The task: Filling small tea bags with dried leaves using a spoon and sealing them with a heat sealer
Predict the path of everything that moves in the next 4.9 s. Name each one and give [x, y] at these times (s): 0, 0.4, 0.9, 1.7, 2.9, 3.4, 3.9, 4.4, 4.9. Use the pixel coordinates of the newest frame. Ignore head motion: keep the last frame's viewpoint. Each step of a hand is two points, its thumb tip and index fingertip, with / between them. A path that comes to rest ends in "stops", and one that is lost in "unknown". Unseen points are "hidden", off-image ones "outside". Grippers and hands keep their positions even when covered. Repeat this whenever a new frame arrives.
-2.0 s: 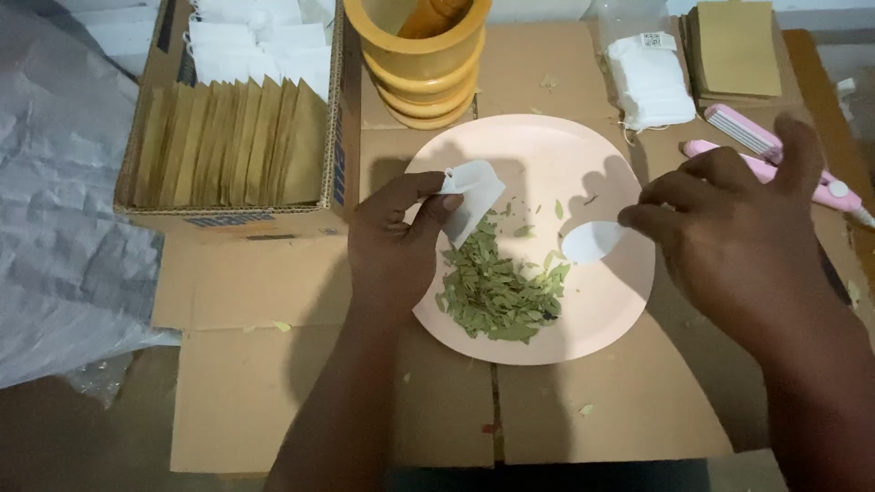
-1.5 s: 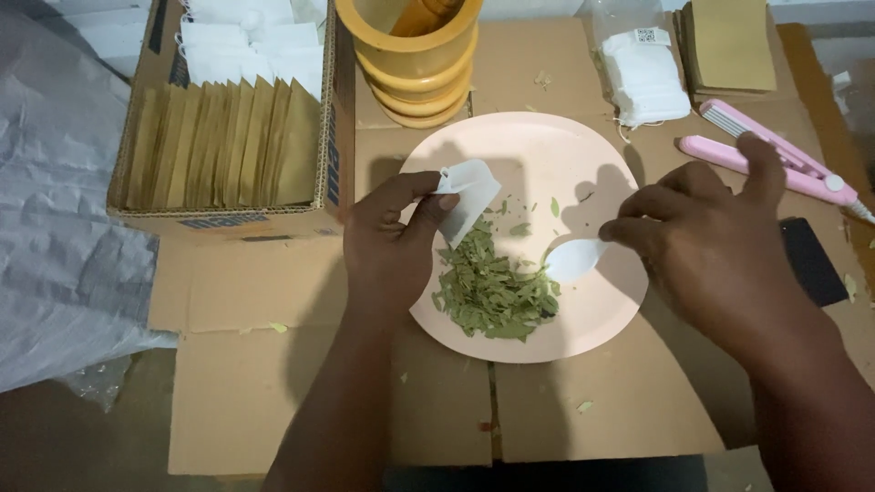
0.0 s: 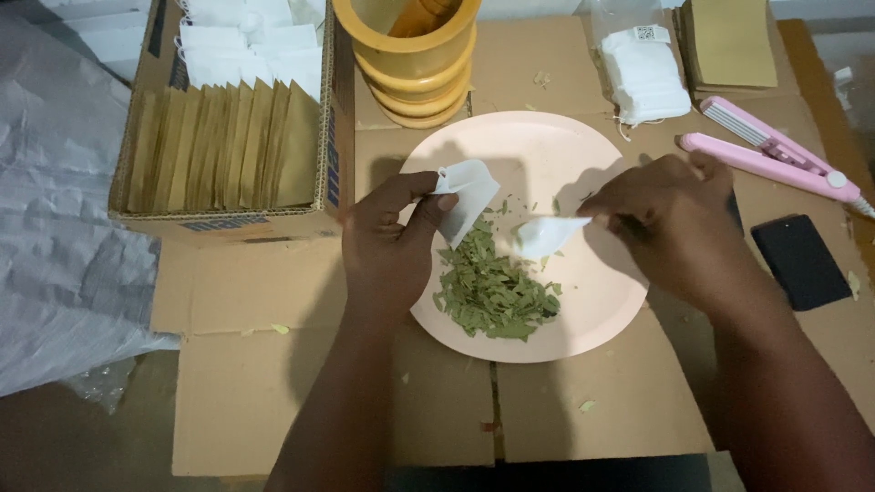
white plastic spoon: [565, 228] [578, 195] [528, 229] [550, 194] [514, 211] [587, 169] [584, 158] [543, 164] [560, 203]
small white tea bag: [466, 198] [466, 198] [465, 196] [462, 193] [461, 192] [470, 203] [496, 225] [495, 228] [482, 198]
left hand: [444, 196]/[439, 185] [442, 197]/[436, 185] [443, 197]/[437, 184] [439, 195]/[434, 182] [438, 194]/[433, 178] [448, 203]/[449, 187] [477, 221]/[486, 206] [475, 219]/[486, 208] [462, 196]/[477, 188]
right hand: [610, 221]/[578, 215] [618, 173]/[591, 172] [561, 218]/[540, 216] [590, 181]/[566, 178] [545, 188]/[525, 204] [615, 154]/[606, 150] [628, 140]/[614, 140] [637, 118]/[617, 164] [602, 199]/[577, 190]

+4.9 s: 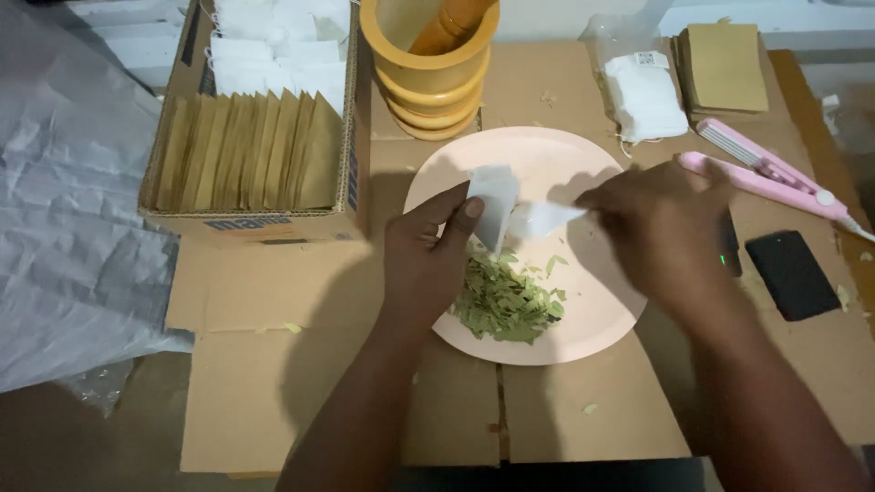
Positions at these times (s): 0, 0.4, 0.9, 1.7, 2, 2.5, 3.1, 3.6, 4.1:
white plastic spoon: [565, 213] hidden hidden hidden [587, 237] stops
small white tea bag: [494, 205] [522, 213] [532, 223] [543, 246] [527, 237] stops
left hand: [476, 203]/[489, 196] [504, 213]/[501, 186] [514, 221]/[518, 189] [530, 237]/[531, 222] [508, 229]/[511, 218] stops
right hand: [604, 210]/[581, 201] [537, 210]/[547, 190] [567, 217]/[562, 204] [563, 237]/[560, 224] [672, 229]/[654, 210] [707, 282]/[724, 207] [711, 281]/[727, 205] [718, 279]/[733, 204] [757, 279]/[773, 232]

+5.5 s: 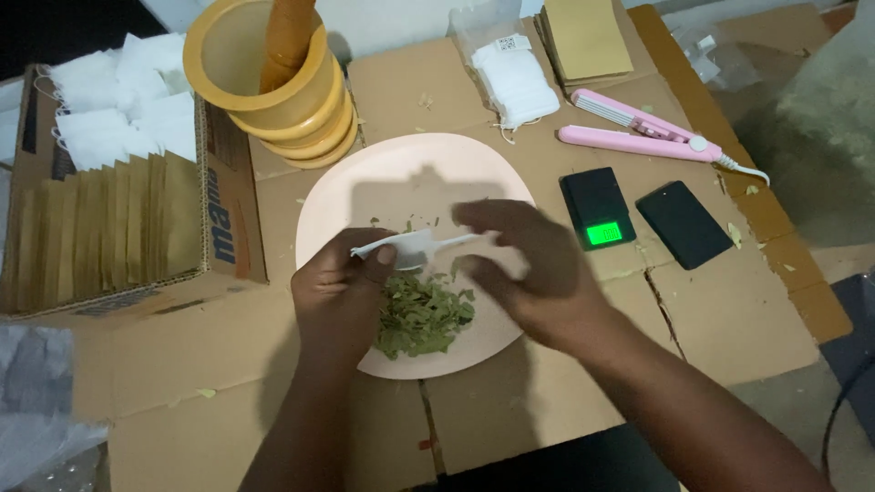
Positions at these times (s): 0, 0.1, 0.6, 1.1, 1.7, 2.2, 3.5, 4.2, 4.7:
small white tea bag: [407, 250] [403, 250] [509, 203] [612, 172] [601, 182] [593, 184] stops
right hand: [463, 260]/[459, 212] [430, 260]/[420, 207] [543, 188]/[537, 188] [635, 158]/[636, 170] [620, 166]/[621, 176] [628, 170]/[607, 152] [701, 157]/[697, 138] stops

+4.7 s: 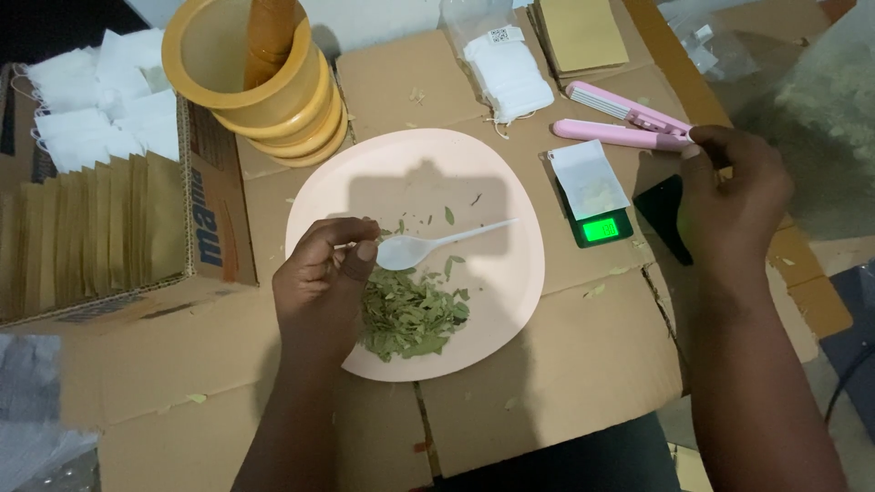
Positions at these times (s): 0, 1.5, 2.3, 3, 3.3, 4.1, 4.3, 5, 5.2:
small white tea bag: [588, 179] [398, 259] [378, 244] [377, 238] [371, 238] [378, 253] stops
pink heat sealer: [636, 124] [636, 124] [614, 121] [635, 106] [491, 157] [398, 226] stops
left hand: [372, 243]/[376, 235] [344, 245]/[371, 211] [360, 249]/[360, 234] [360, 244]/[358, 231] [351, 243]/[353, 234] [352, 244]/[359, 233] [357, 244]/[363, 231] stops
right hand: [695, 154]/[690, 133] [401, 221]/[396, 222] [607, 121]/[606, 72] [652, 143]/[650, 113] [528, 207]/[504, 139] [440, 249]/[425, 198] [444, 245]/[425, 197] stops

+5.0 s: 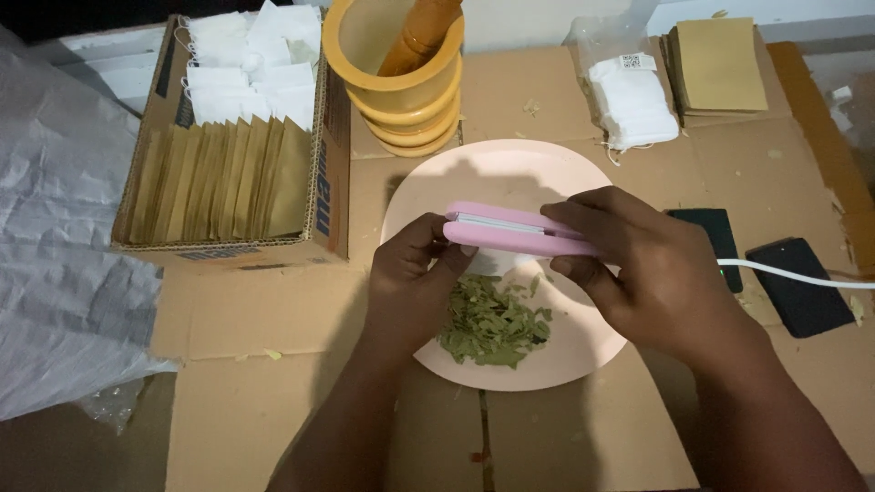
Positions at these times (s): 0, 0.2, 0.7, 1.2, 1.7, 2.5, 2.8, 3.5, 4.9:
pink heat sealer: [533, 232] [534, 233] [541, 233] [532, 247] stops
left hand: [467, 238]/[476, 231] [472, 242]/[474, 236] [479, 251]/[465, 204] [476, 257]/[473, 230] [478, 259]/[476, 232] stops
right hand: [564, 260]/[552, 213] [562, 261]/[555, 211] [571, 257]/[562, 213] [559, 267]/[550, 224] [545, 269]/[549, 228] stops

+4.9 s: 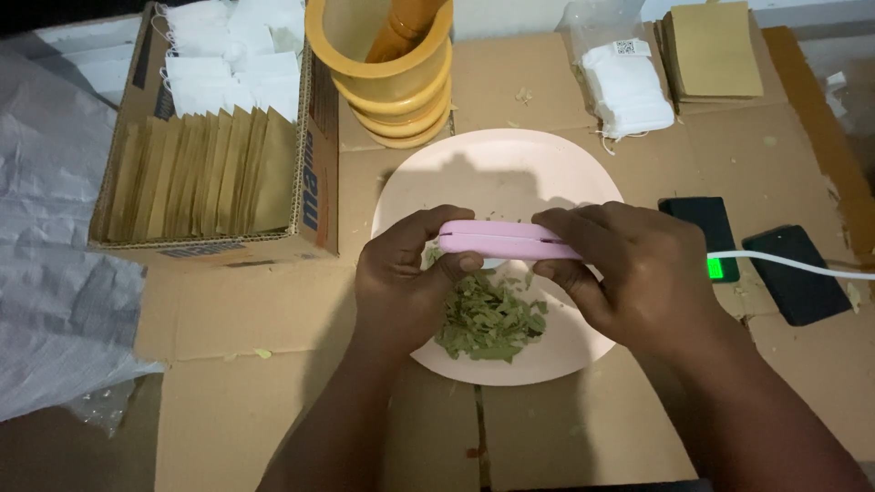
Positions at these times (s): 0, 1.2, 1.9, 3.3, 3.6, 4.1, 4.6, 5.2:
small white tea bag: hidden hidden hidden [495, 257] [491, 260] [483, 239] [466, 231] [458, 378]
pink heat sealer: [524, 241] [524, 240] [530, 239] [533, 252] [532, 251] [623, 205] [763, 175] [833, 208]
left hand: [475, 254]/[467, 222] [475, 253]/[469, 222] [480, 256]/[468, 198] [465, 237]/[472, 228] [467, 238]/[474, 226] [465, 243]/[470, 233] [451, 231]/[451, 231] [441, 382]/[438, 371]
right hand: [543, 261]/[548, 221] [548, 260]/[545, 218] [544, 253]/[548, 215] [543, 257]/[543, 219] [544, 257]/[542, 214] [627, 242]/[632, 173] [757, 216]/[778, 190] [485, 378]/[476, 303]

